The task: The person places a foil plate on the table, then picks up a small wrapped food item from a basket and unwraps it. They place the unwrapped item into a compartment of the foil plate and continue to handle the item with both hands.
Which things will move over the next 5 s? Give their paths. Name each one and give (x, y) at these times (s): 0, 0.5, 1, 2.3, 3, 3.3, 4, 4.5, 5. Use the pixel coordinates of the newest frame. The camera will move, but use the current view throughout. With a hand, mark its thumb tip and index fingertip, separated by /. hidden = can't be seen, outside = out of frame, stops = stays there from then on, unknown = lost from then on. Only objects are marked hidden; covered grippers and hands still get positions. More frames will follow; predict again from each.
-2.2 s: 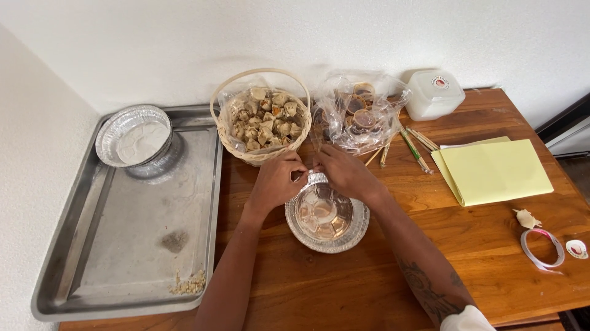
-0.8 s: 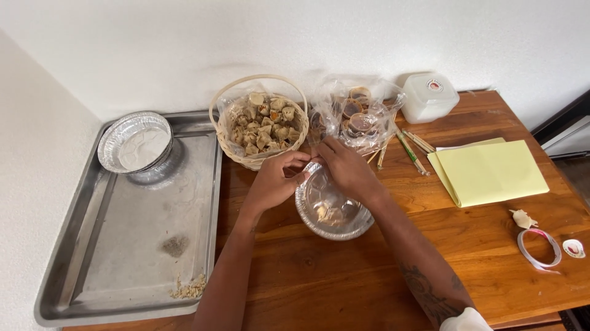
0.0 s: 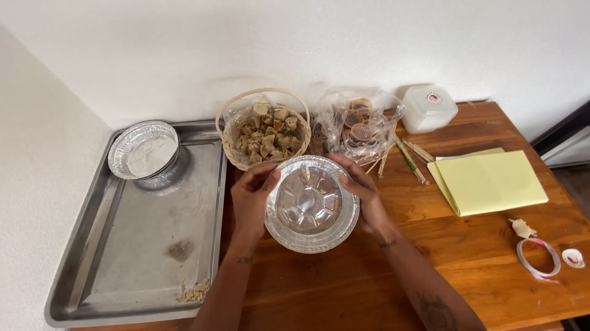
round foil plate: (311, 204) (308, 216) (308, 218) (318, 217) (320, 214) (322, 210) (327, 208) (312, 219) (313, 218)
left hand: (280, 170)/(276, 162) (274, 206)/(267, 188) (280, 210)/(278, 192) (278, 212)/(283, 203) (275, 211)/(280, 202) (270, 210)/(276, 199) (271, 210)/(275, 199) (276, 209)/(278, 196) (275, 212)/(282, 198)
right hand: (339, 174)/(331, 153) (340, 198)/(332, 183) (349, 191)/(331, 180) (328, 235)/(311, 215) (313, 229)/(308, 211) (307, 230)/(314, 209) (316, 236)/(316, 204) (315, 248)/(298, 222) (311, 250)/(297, 219)

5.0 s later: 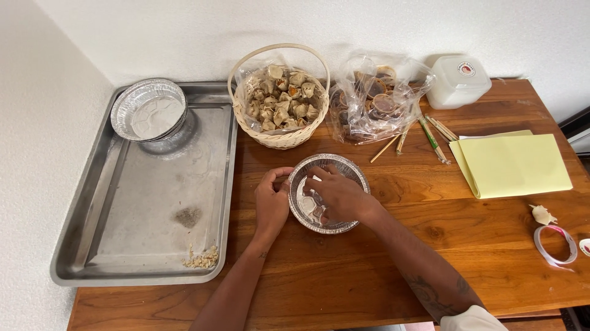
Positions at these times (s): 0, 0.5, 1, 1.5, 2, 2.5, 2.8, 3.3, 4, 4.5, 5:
left hand: (289, 185)/(297, 170) (288, 185)/(293, 173) (293, 177)/(296, 171) (298, 178)/(300, 174) (301, 183)/(303, 174) (293, 177)/(298, 166) (289, 174)/(301, 157) (285, 175)/(297, 160) (293, 178)/(294, 160) (291, 165)/(296, 141) (300, 179)/(298, 156)
right hand: (324, 225)/(311, 193) (320, 212)/(316, 199) (361, 163)/(362, 151) (370, 176)/(368, 157) (373, 178)/(369, 158) (366, 179)/(365, 160) (367, 180)/(361, 167) (370, 178)/(364, 165) (377, 180)/(382, 166) (372, 199)/(384, 178) (374, 179)/(366, 161)

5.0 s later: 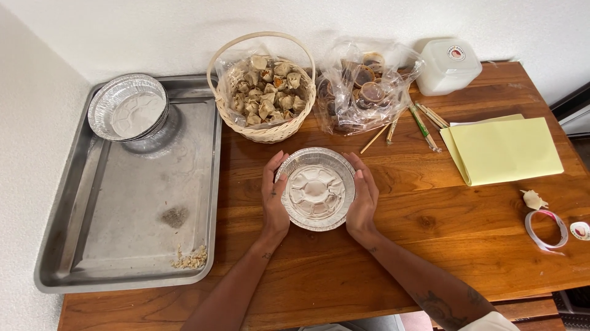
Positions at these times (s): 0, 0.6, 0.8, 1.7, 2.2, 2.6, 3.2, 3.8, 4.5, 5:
left hand: (284, 175)/(282, 152) (272, 161)/(273, 136) (276, 163)/(281, 133) (280, 182)/(280, 156) (281, 181)/(282, 160) (283, 174)/(282, 147) (309, 192)/(303, 157) (308, 194)/(312, 157) (297, 197)/(297, 157) (220, 179)/(198, 154)
right hand: (360, 173)/(353, 154) (366, 182)/(359, 164) (352, 185)/(356, 164) (358, 162)/(340, 148) (355, 165)/(343, 151) (358, 164)/(347, 142) (311, 189)/(325, 155) (308, 189)/(316, 159) (296, 174)/(280, 173) (262, 240)/(252, 216)

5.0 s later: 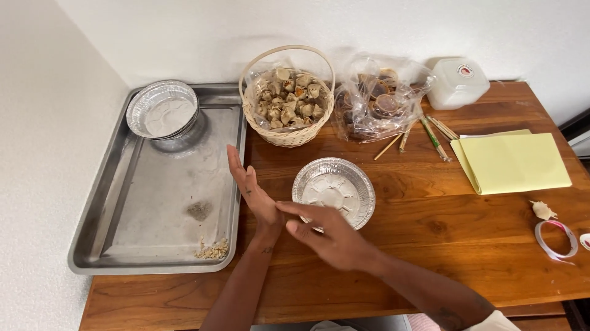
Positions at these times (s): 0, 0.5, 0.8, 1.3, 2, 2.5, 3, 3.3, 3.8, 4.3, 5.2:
small wrapped dumpling: hidden hidden hidden (297, 117) (338, 182) (338, 184) (338, 190) (339, 193) (341, 197) (330, 182) (296, 164)
left hand: (249, 170)/(229, 147) (283, 177)/(264, 156) (286, 181)/(271, 156) (287, 174)/(279, 152) (334, 189)/(332, 171) (341, 195)/(338, 174) (345, 200)/(342, 180) (345, 201)/(344, 184) (347, 201)/(345, 191) (336, 190)/(332, 175) (304, 170)/(293, 158)
right hand: (289, 222)/(277, 203) (288, 94)/(293, 89) (297, 86)/(303, 82) (292, 125)/(292, 103) (341, 192)/(346, 171) (346, 191)/(349, 175) (348, 186)/(347, 182) (348, 186)/(347, 186) (351, 185)/(348, 191) (358, 177)/(355, 177) (216, 236)/(210, 238)

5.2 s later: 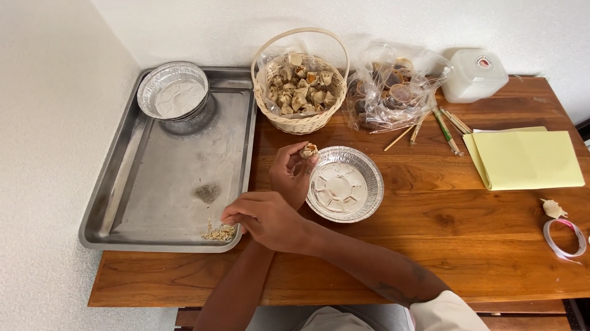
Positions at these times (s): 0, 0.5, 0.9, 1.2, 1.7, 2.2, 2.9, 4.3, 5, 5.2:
small wrapped dumpling: (309, 151) (306, 151) (313, 154) (315, 154) (329, 164) stops
left hand: (316, 156)/(305, 144) (314, 156)/(304, 143) (320, 159)/(311, 145) (322, 160)/(313, 147) (332, 170)/(328, 156) (331, 169)/(327, 155) stops
right hand: (228, 216)/(223, 218) (199, 229)/(205, 232) (210, 236)/(222, 241) (210, 236)/(218, 240) (212, 240)/(216, 239) (217, 232)/(214, 236) (208, 241)/(216, 239) (214, 236)/(216, 236) (211, 231)/(222, 233) (229, 229)/(221, 235)

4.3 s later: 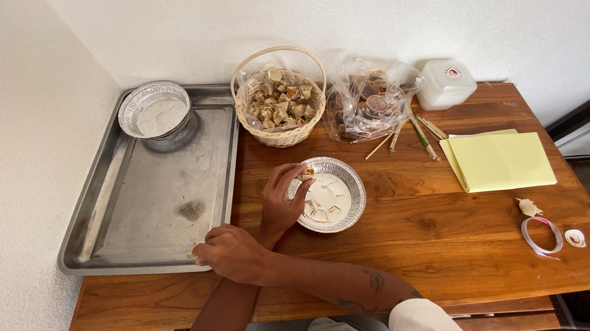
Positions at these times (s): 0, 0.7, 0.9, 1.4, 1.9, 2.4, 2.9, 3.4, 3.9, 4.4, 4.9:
small wrapped dumpling: (306, 174) (306, 174) (307, 173) (305, 173) (307, 173) (306, 174) (305, 173) (297, 170) (299, 170) (323, 183) (327, 186)
left hand: (310, 179)/(304, 165) (310, 179)/(303, 165) (311, 179)/(304, 166) (310, 179)/(303, 165) (311, 181)/(304, 167) (311, 181)/(303, 166) (310, 181)/(302, 166) (305, 175)/(295, 162) (307, 175)/(295, 161) (321, 187)/(315, 175) (327, 193)/(320, 183)
right hand: (199, 255)/(201, 255) (194, 250)/(207, 251) (214, 247)/(206, 254) (197, 251)/(202, 251) (215, 248)/(205, 250) (205, 249)/(203, 249) (209, 253)/(201, 253) (202, 249)/(207, 253) (329, 179)/(325, 171) (325, 194)/(329, 173) (329, 195)/(332, 179)

